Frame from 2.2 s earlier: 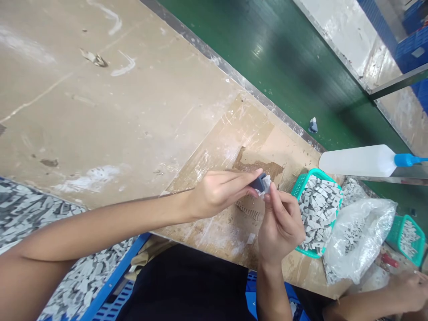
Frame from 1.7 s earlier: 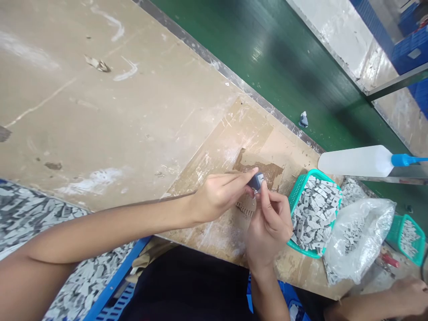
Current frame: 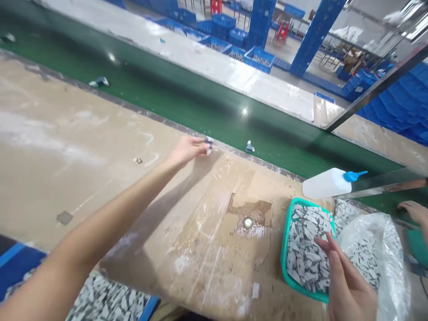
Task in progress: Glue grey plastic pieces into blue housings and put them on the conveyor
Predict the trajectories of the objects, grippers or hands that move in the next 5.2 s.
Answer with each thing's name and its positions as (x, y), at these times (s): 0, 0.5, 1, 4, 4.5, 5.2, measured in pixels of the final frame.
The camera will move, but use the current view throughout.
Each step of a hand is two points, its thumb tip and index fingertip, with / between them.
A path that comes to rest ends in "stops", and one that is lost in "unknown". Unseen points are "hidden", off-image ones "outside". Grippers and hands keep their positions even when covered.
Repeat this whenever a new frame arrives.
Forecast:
blue plastic housing: (209, 143) (203, 127) (198, 113) hidden hidden hidden
blue plastic housing: (249, 148) (249, 148) (242, 140) hidden hidden (212, 190)
small grey plastic piece: hidden hidden hidden hidden outside (264, 239)
left hand: (212, 146)/(212, 146) (209, 125)/(210, 111) (234, 139)/(235, 139) unknown

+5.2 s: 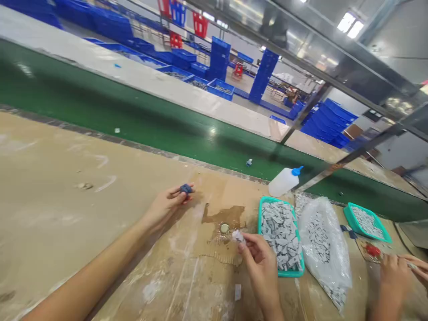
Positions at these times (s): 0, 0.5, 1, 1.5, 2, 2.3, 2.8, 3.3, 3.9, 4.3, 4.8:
blue plastic housing: (187, 189) (175, 220) (159, 235) (159, 236) (168, 235) (165, 243) (168, 242) (167, 237) (149, 230) (69, 185) (38, 178)
small grey plastic piece: (237, 235) (201, 238) (186, 242) (183, 239) (188, 236) (175, 243) (167, 240) (167, 234) (145, 225) (51, 176) (26, 167)
blue plastic housing: (249, 162) (249, 162) (249, 162) (249, 162) (249, 162) (249, 162) (249, 162) (249, 162) (249, 162) (249, 162) (182, 145)
left hand: (192, 194)/(192, 189) (201, 211)/(204, 208) (205, 222)/(206, 215) (208, 227)/(210, 219) (211, 231)/(211, 225) (213, 246)/(215, 233) (216, 247)/(217, 237) (212, 244)/(215, 236) (203, 225)/(206, 209) (119, 184)/(121, 175) (81, 180)/(85, 172)
right hand: (241, 246)/(239, 239) (230, 234)/(230, 227) (226, 236)/(225, 228) (230, 234)/(226, 225) (231, 234)/(227, 224) (230, 240)/(225, 232) (226, 242)/(215, 235) (224, 241)/(212, 233) (210, 222)/(198, 220) (186, 150)/(192, 148) (155, 142)/(158, 138)

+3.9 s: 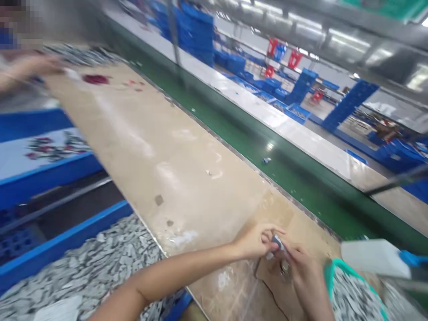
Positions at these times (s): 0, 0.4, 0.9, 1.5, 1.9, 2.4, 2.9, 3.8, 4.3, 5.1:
blue plastic housing: (277, 243) (221, 174) (210, 161) (235, 176) (286, 167) (256, 138) stops
small grey plastic piece: (278, 238) (219, 167) (211, 154) (236, 168) (291, 169) (259, 139) stops
blue plastic housing: (266, 160) (266, 160) (251, 152) (288, 197) (330, 251) (297, 282) (274, 244) (271, 242) (269, 240) (265, 226)
small grey plastic piece: hidden hidden hidden hidden hidden hidden hidden (357, 278) (314, 261) (308, 268)
left hand: (282, 248)/(282, 232) (235, 181)/(236, 174) (217, 169)/(220, 164) (233, 181)/(234, 175) (276, 167)/(273, 165) (322, 235)/(315, 232) (304, 257)/(298, 240) (296, 251)/(294, 238) (296, 253)/(289, 240) (285, 235)/(277, 231)
right hand: (287, 249)/(275, 240) (274, 168)/(276, 166) (246, 150)/(248, 147) (290, 164)/(291, 169) (350, 254)/(341, 237) (317, 291)/(344, 276) (361, 287)/(358, 281) (358, 281)/(353, 270) (317, 266)/(312, 260) (309, 272)/(306, 266)

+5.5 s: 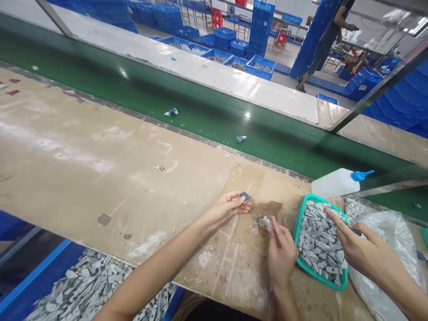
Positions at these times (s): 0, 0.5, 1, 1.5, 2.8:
blue plastic housing: (245, 197) (240, 196) (239, 197) (236, 193) (240, 207)
left hand: (248, 199)/(248, 199) (247, 200)/(245, 198) (247, 200)/(244, 196) (244, 194)/(241, 194) (252, 218)/(252, 206)

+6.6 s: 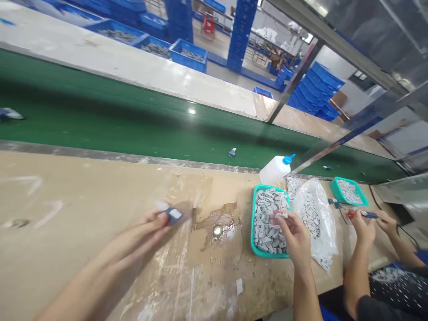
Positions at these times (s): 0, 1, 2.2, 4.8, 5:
blue plastic housing: (173, 215) (186, 221) (203, 242) (66, 129) (66, 129)
small grey plastic piece: (282, 215) (243, 220) (238, 231) (77, 128) (77, 128)
blue plastic housing: (232, 153) (232, 153) (232, 153) (159, 192) (175, 214)
left hand: (181, 217)/(178, 216) (187, 227)/(191, 214) (203, 248)/(204, 238) (179, 191)/(170, 180) (192, 216)/(182, 211)
right hand: (277, 218)/(273, 212) (219, 237)/(214, 232) (217, 246)/(211, 238) (268, 212)/(268, 212) (273, 220)/(272, 215)

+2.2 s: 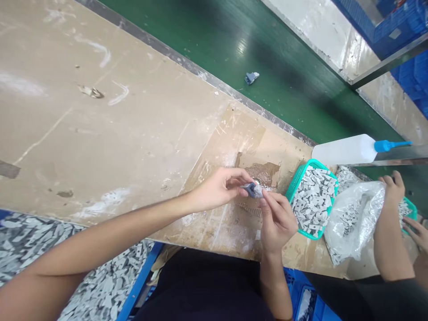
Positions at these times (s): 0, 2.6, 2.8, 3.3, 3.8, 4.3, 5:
blue plastic housing: (250, 189) outside outside outside hidden hidden hidden
small grey plastic piece: (258, 190) outside outside outside hidden hidden hidden
blue plastic housing: (251, 78) (237, 118) (251, 150) (241, 164) (237, 163) (236, 166) (237, 169)
small grey plastic piece: hidden hidden (325, 206) (259, 200) (263, 188) (259, 185) (258, 185)
left hand: (250, 194)/(253, 187) (245, 124)/(232, 108) (253, 160)/(240, 149) (246, 177)/(245, 168) (244, 173)/(244, 165) (244, 175)/(246, 168) (245, 181)/(247, 171)
right hand: (264, 200)/(263, 191) (314, 194)/(310, 192) (328, 206)/(322, 199) (263, 204)/(259, 197) (261, 192)/(262, 183) (258, 190)/(262, 182) (258, 191)/(260, 185)

